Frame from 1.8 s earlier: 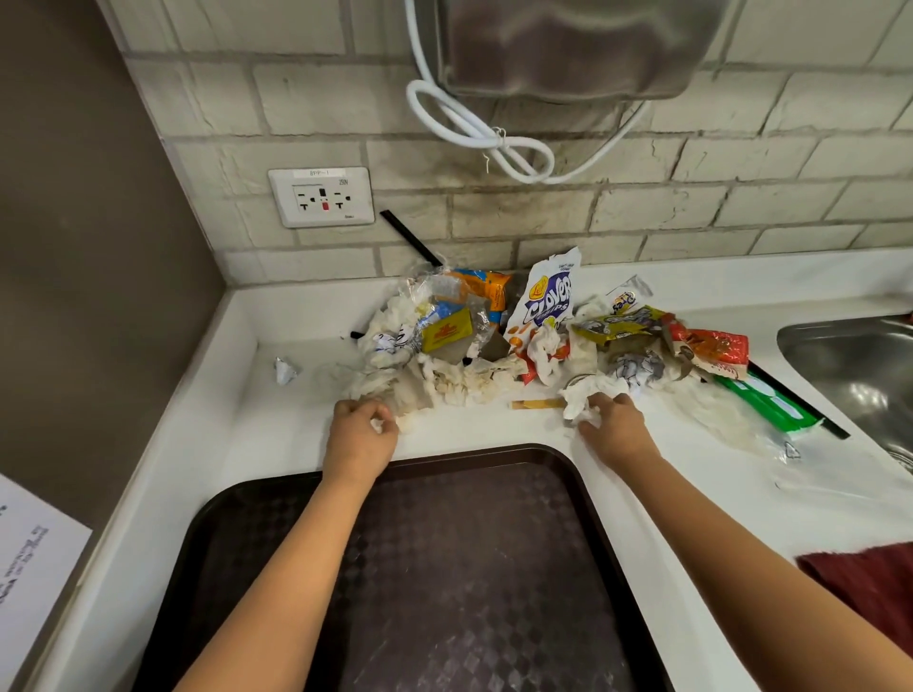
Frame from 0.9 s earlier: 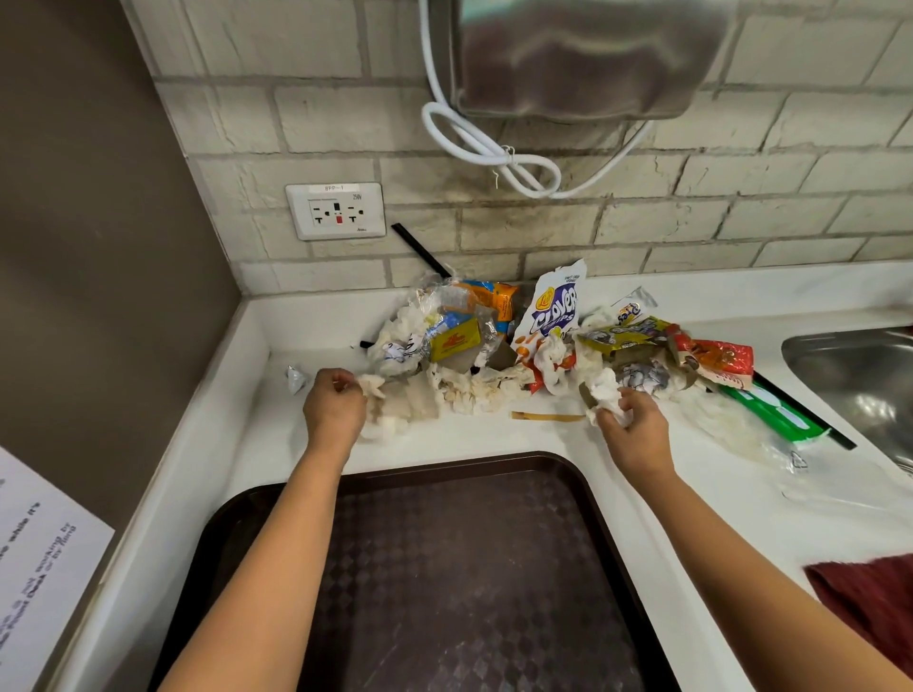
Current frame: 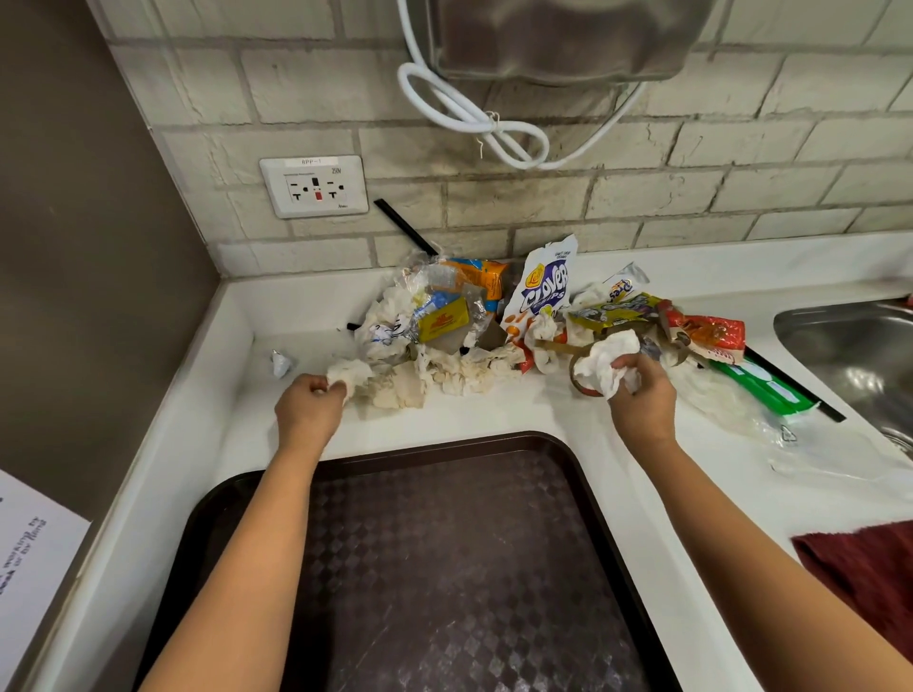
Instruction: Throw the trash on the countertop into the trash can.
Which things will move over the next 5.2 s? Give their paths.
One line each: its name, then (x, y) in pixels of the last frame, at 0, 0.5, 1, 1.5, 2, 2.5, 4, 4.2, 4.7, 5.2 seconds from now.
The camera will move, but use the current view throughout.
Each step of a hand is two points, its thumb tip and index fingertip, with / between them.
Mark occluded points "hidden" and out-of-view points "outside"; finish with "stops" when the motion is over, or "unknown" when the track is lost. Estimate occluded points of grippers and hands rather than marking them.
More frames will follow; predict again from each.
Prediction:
crumpled white tissue: (608, 362) (611, 381) (620, 414) (623, 428) (728, 427) (724, 504) outside outside outside outside
small off-white tissue wad: hidden hidden hidden (588, 419) (605, 445) (627, 479) outside outside outside outside
brown tape ring: (585, 374) (588, 389) (599, 386) stops
large crumpled tissue: (349, 377) (344, 381) (380, 362) (342, 382) stops
left hand: (336, 381)/(327, 382) (330, 398)/(324, 386) (378, 367)/(371, 355) (571, 403)/(598, 394) (576, 379)/(583, 361) (650, 496)/(662, 487) outside outside outside outside
right hand: (610, 379)/(613, 370) (630, 389)/(621, 371) (629, 412)/(624, 405) (646, 431)/(634, 419) (740, 434)/(734, 422) (749, 519)/(753, 508) outside outside outside outside

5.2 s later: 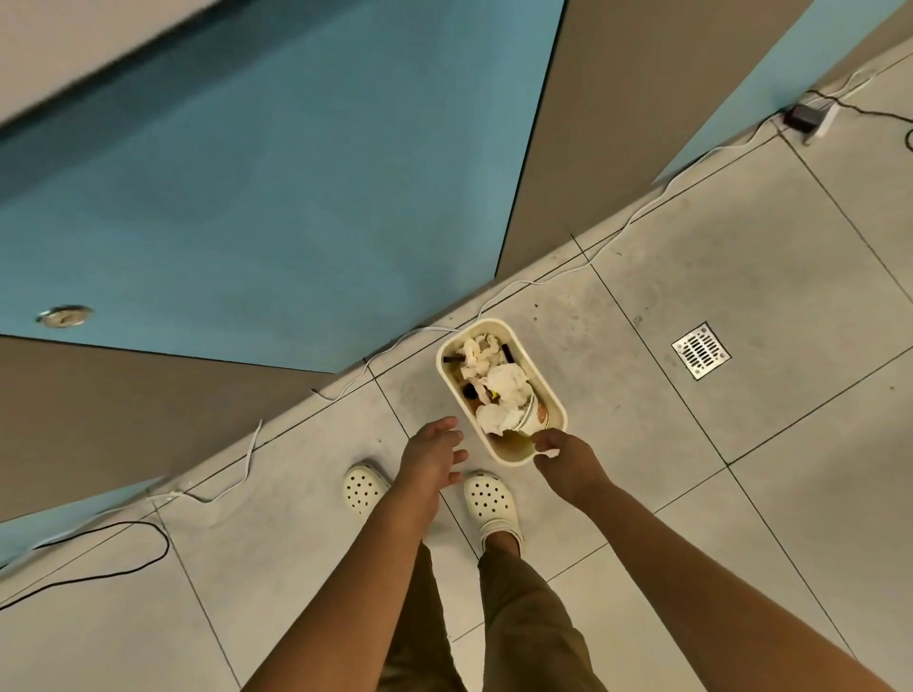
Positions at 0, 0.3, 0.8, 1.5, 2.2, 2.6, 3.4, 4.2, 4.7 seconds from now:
left hand: (456, 433)/(460, 428) (445, 420)/(454, 398) unknown
right hand: (541, 455)/(531, 439) (518, 427)/(499, 403) unknown

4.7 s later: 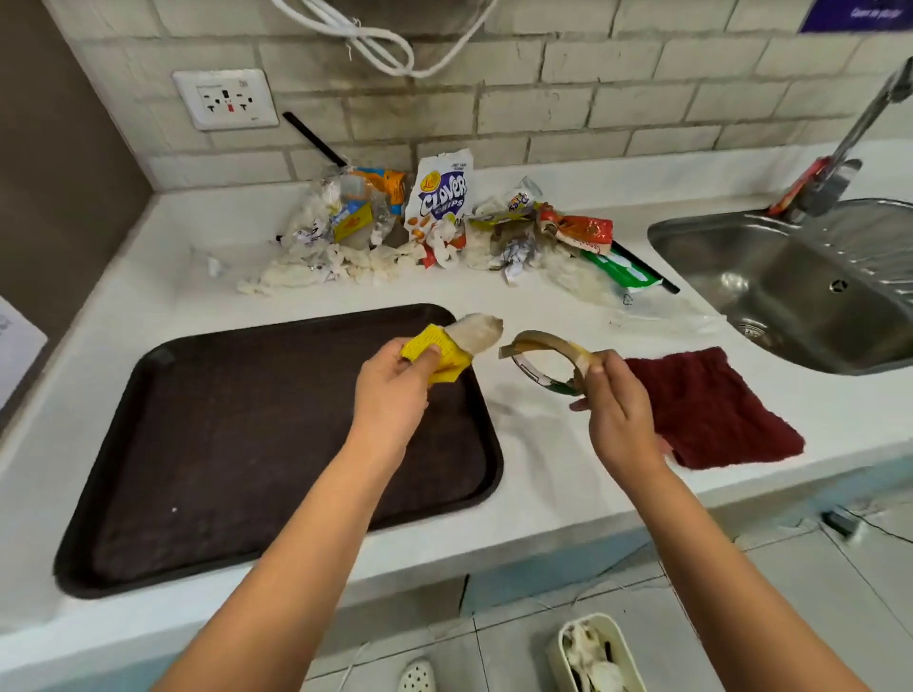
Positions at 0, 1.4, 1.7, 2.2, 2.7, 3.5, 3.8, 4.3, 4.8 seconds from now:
brown tape ring: (548, 361) outside outside outside stops
yellow and beige paper wrapper: (452, 345) (606, 671) (610, 658) (607, 654) (607, 654) hidden hidden hidden hidden
left hand: (438, 356)/(450, 358) (621, 681)/(629, 673) (625, 665)/(630, 655) outside (718, 626)/(724, 613) (416, 413)/(429, 397) (311, 347)/(322, 331) (259, 306)/(266, 299) (285, 290)/(283, 266)
right hand: (599, 370)/(584, 389) outside outside outside (759, 640)/(750, 624) (512, 418)/(498, 413) (456, 375)/(445, 362) (433, 302)/(422, 297) (390, 284)/(382, 256)

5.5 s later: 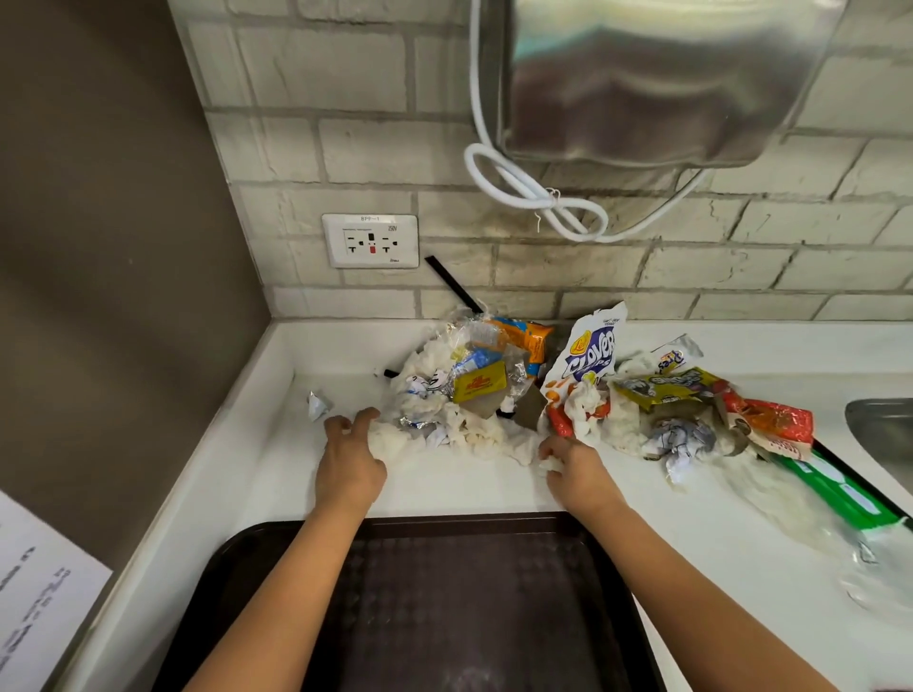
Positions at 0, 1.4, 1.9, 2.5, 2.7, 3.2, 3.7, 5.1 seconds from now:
large crumpled tissue: (387, 439) (566, 574) outside outside outside outside outside outside
small tissue scrap: (539, 454) (697, 632) outside outside outside outside outside hidden
left hand: (371, 456)/(373, 414) (556, 612)/(554, 551) outside outside outside outside outside outside
right hand: (559, 470)/(539, 459) (668, 621)/(676, 621) outside outside outside outside outside outside

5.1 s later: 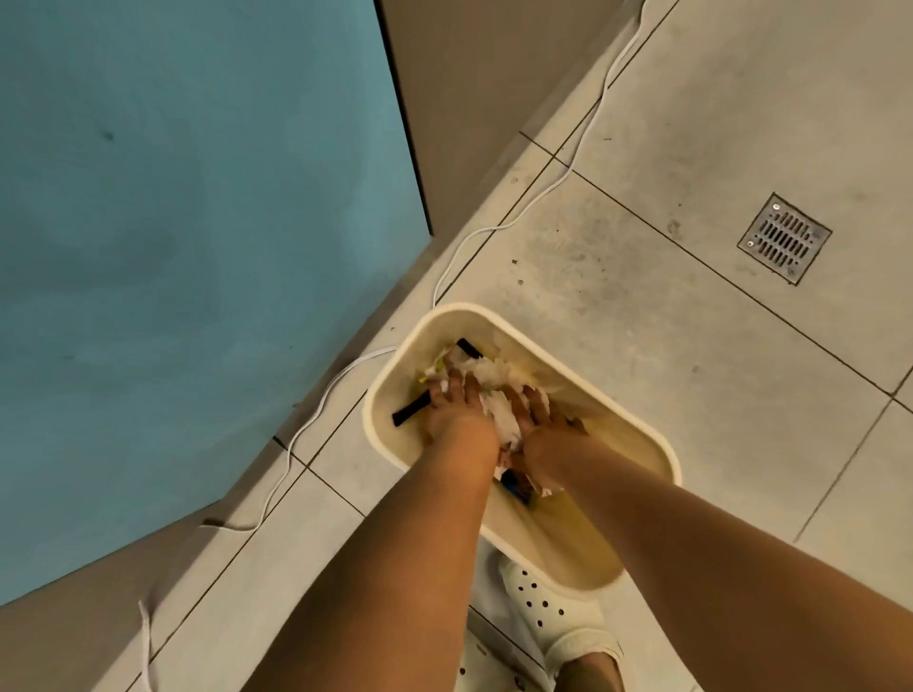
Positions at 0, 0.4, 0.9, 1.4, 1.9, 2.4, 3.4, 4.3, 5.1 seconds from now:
large crumpled tissue: (496, 404) (488, 391) (492, 424) stops
left hand: (489, 450)/(463, 374) (492, 434)/(461, 375) outside/(366, 545) unknown
right hand: (501, 463)/(508, 387) (505, 465)/(509, 383) outside/(600, 611) unknown

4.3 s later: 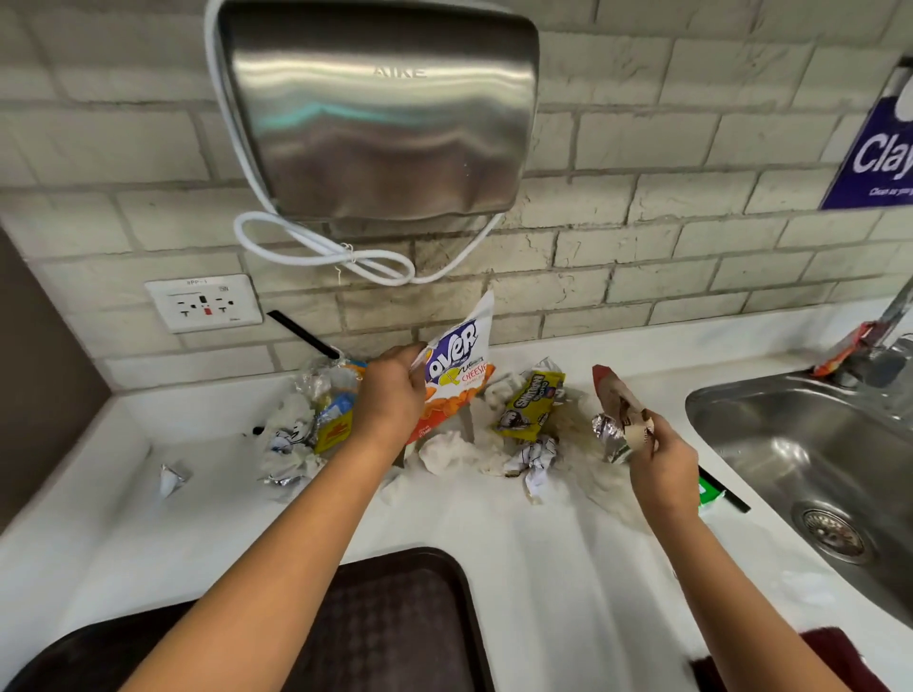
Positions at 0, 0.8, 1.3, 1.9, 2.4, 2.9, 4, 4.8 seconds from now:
Clover chips bag: (454, 365) (526, 505) outside outside outside outside outside outside
red and tan foil snack wrapper: (619, 411) (724, 601) outside outside outside outside outside outside
left hand: (411, 362)/(424, 345) (441, 546)/(462, 509) outside outside outside outside outside outside
right hand: (639, 430)/(629, 408) (719, 676)/(711, 633) outside outside outside outside outside outside

